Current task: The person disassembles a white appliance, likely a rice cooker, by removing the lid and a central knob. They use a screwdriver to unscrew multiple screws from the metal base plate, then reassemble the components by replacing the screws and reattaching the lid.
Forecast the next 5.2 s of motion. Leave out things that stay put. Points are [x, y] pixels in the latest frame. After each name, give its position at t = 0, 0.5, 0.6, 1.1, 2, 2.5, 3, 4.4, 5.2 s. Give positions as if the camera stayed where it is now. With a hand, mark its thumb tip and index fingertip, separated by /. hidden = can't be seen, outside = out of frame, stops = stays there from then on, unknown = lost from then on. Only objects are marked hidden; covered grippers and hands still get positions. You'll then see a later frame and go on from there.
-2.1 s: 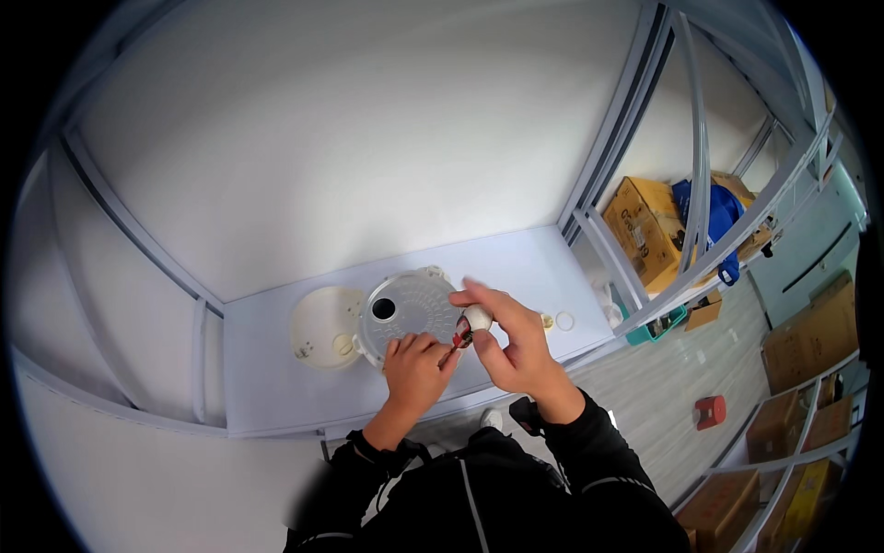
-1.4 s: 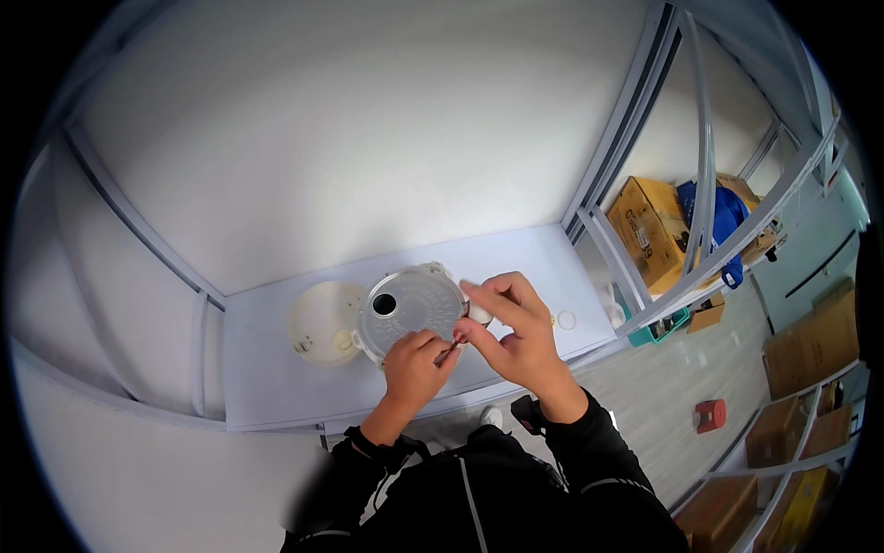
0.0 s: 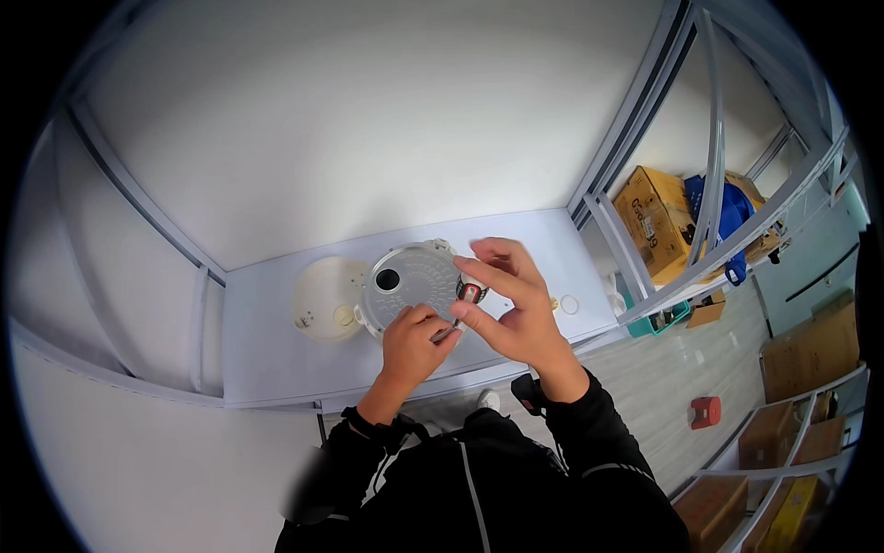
stars-and-stripes screwdriver: [468, 297] [472, 299] [470, 297] [468, 298] [471, 300] [469, 295] [472, 292] [482, 281] [588, 252]
left hand: [456, 333]/[446, 330] [456, 333]/[445, 331] [455, 334]/[445, 332] [456, 332]/[445, 331] [457, 330]/[446, 331] [457, 330]/[452, 323] [455, 332]/[449, 326] [451, 329]/[448, 326] [499, 322]/[497, 317]
right hand: [465, 299]/[463, 253] [469, 298]/[466, 260] [468, 297]/[466, 261] [465, 299]/[465, 254] [469, 302]/[471, 258] [466, 297]/[465, 251] [471, 290]/[475, 242] [479, 286]/[491, 225] [594, 252]/[611, 200]

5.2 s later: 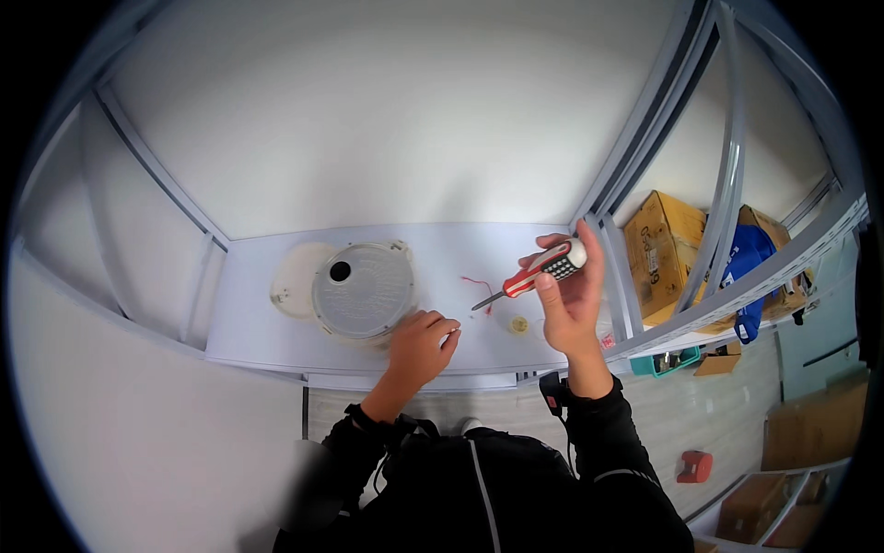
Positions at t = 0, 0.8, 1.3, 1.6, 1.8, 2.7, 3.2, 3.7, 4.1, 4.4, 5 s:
stars-and-stripes screwdriver: [533, 276] [598, 298] [554, 282] [525, 286] [506, 286] [435, 324] [419, 323] [411, 312] [407, 314] [384, 313] [389, 309]
white rice cooker body with metal plate: [365, 292] [365, 292] [368, 292] [370, 295] [397, 294] [390, 289] [386, 291] [380, 289] stops
left hand: [454, 334]/[452, 328] [464, 323]/[464, 316] [414, 308]/[404, 294] [414, 317]/[408, 301] [409, 343]/[409, 324] [423, 336]/[416, 328] [413, 341]/[407, 333] stops
right hand: [539, 277]/[574, 220] [602, 297]/[629, 251] [557, 282]/[580, 229] [529, 283]/[551, 226] [503, 292]/[535, 227] [424, 333]/[455, 284] [408, 328]/[437, 281] [401, 324]/[415, 271] [406, 311]/[413, 275] [389, 316]/[385, 274] [398, 308]/[389, 273]

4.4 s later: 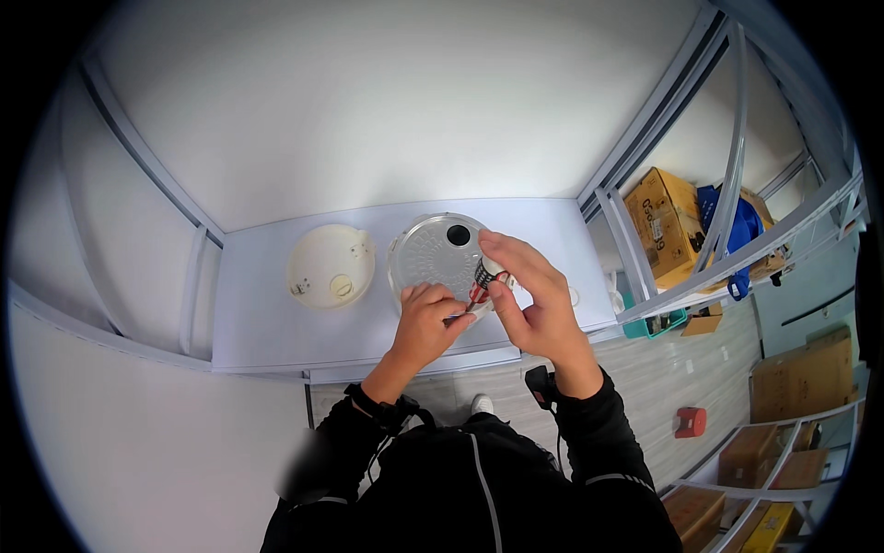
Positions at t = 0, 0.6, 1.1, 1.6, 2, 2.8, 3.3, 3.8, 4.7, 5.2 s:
right hand: [480, 291]/[485, 247] [492, 282]/[488, 246] [492, 277]/[488, 244] [488, 285]/[490, 248] [487, 293]/[490, 257] [499, 290]/[509, 249] [507, 282]/[508, 248] [501, 280]/[507, 244] [481, 283]/[500, 239] [479, 283]/[495, 241]

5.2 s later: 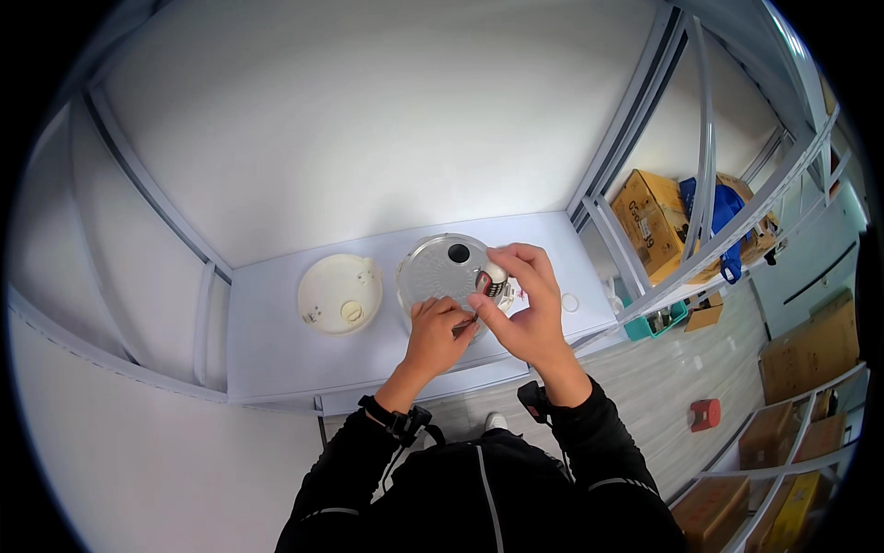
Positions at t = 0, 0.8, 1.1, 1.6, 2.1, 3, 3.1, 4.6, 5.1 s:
stars-and-stripes screwdriver: [488, 288] [541, 271] [606, 246] [593, 243] [604, 228] [593, 233] [590, 233] [509, 279] [507, 286]
left hand: [475, 327]/[471, 323] [490, 318]/[486, 313] [553, 305]/[549, 299] [556, 300]/[552, 296] [538, 313]/[531, 313] [532, 315]/[524, 310] [534, 313]/[528, 309] [479, 332]/[466, 317] [481, 332]/[467, 318]
right hand: [484, 290]/[495, 250] [553, 272]/[572, 227] [618, 234]/[631, 203] [600, 222]/[605, 205] [612, 210]/[617, 196] [593, 223]/[599, 200] [589, 225]/[595, 200] [510, 281]/[509, 240] [506, 288]/[514, 247]

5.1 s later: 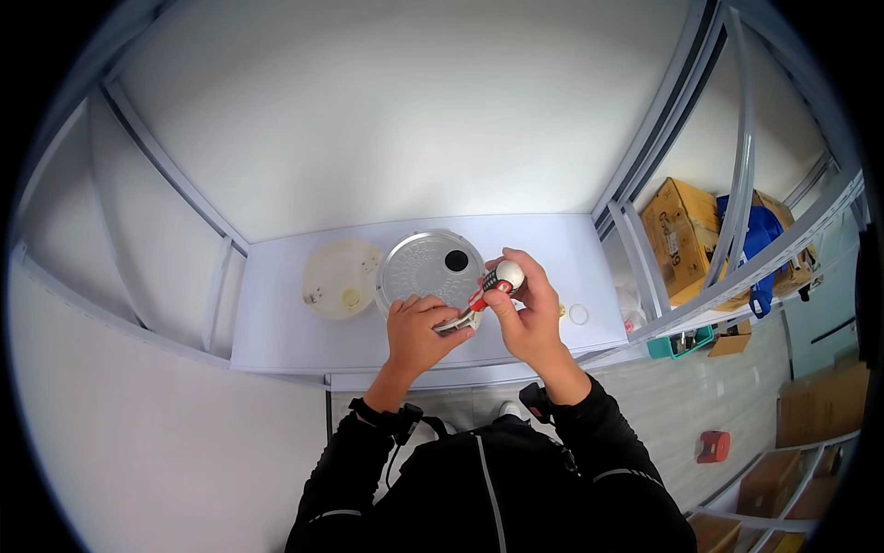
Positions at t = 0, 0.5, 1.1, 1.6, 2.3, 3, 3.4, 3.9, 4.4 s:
stars-and-stripes screwdriver: [486, 293] [485, 292] [477, 292] [474, 291] stops
left hand: [469, 334]/[456, 318] [470, 333]/[458, 318] [470, 334]/[457, 318] [471, 334]/[457, 319] [468, 334]/[456, 319] [452, 323]/[452, 319] [456, 323]/[455, 317] stops
right hand: [484, 296]/[499, 252] [481, 296]/[499, 252] [463, 300]/[484, 252] [471, 291]/[478, 244] [469, 295]/[460, 249] [469, 292]/[467, 244] [475, 288]/[473, 250] [465, 289]/[466, 253] [471, 285]/[466, 248]

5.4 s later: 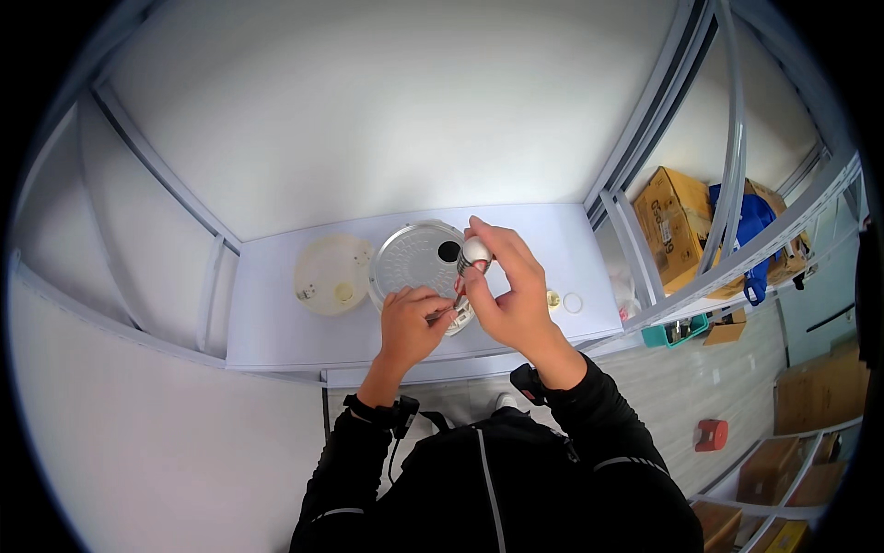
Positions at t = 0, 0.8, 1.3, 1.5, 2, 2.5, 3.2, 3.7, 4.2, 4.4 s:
stars-and-stripes screwdriver: [467, 274] [461, 270] [464, 273] [465, 269] [461, 270] [461, 265] [468, 263] [517, 229] [521, 222] [525, 221]
left hand: [451, 315]/[448, 309] [456, 313]/[451, 310] [460, 312]/[453, 307] [459, 312]/[451, 308] [460, 312]/[452, 308] [457, 313]/[449, 309] [454, 313]/[446, 311] [448, 311]/[443, 312] [441, 305]/[431, 308] [439, 303]/[430, 306]
right hand: [463, 277]/[464, 231] [456, 279]/[462, 225] [452, 283]/[465, 228] [463, 275]/[467, 224] [465, 273]/[461, 223] [455, 274]/[464, 217] [470, 268]/[477, 214] [522, 233]/[536, 179] [525, 223]/[534, 172] [530, 222]/[537, 172]

